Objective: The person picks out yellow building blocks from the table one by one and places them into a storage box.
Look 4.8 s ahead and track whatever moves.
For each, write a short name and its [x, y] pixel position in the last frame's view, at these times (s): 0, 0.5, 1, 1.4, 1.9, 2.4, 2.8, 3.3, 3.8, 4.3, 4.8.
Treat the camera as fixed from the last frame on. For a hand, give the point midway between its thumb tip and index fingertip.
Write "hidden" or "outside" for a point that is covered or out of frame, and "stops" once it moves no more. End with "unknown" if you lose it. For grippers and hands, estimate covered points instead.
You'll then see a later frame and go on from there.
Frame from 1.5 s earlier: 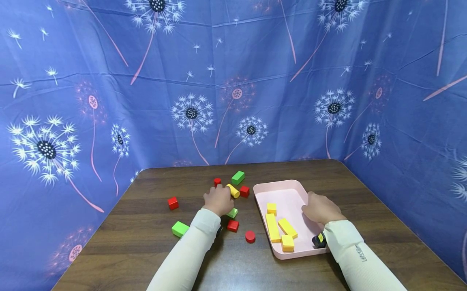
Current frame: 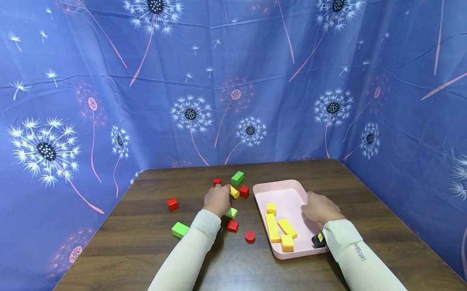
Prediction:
yellow cylinder block: hidden hidden hidden [232, 184] [238, 186] [243, 188] [247, 191] [250, 195] [255, 195] [263, 195] [271, 198]
left hand: [232, 198] [232, 193] [233, 188] [236, 189] [242, 188] [248, 190] [252, 193] [255, 199] [263, 195] [268, 197] [274, 203]

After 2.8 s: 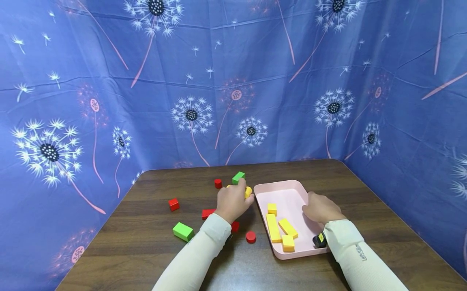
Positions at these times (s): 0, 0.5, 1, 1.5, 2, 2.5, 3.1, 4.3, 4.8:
yellow cylinder block: [247, 192] [250, 196] [255, 195] [263, 195] [271, 199] [280, 207] [288, 219] stops
left hand: [252, 193] [256, 199] [264, 195] [269, 197] [275, 203] [281, 212] [288, 220] [284, 226] [285, 222]

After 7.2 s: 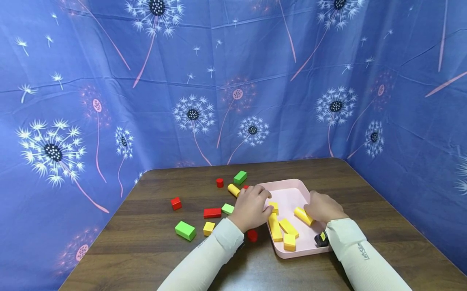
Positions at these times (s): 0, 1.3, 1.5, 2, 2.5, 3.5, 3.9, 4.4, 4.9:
left hand: [275, 204] [258, 196] [257, 197] [257, 199] [255, 201] [249, 205] [247, 204] stops

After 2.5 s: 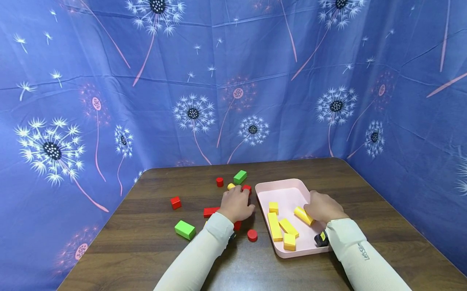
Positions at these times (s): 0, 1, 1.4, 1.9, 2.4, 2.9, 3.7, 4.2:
yellow cylinder block: [231, 187] [231, 188] [233, 189] [235, 190] [237, 191] [241, 196] [247, 203] [249, 199]
left hand: [255, 200] [249, 205] [247, 203] [246, 203] [245, 204] [246, 205] [249, 200] [252, 199]

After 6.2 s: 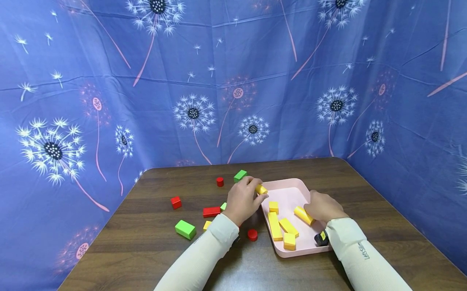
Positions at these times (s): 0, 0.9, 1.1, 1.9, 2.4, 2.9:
yellow cylinder block: [261, 189] [266, 192] [268, 194] [268, 191] [269, 192] [273, 194]
left hand: [270, 191] [273, 195] [274, 198] [273, 201] [274, 203] [281, 205]

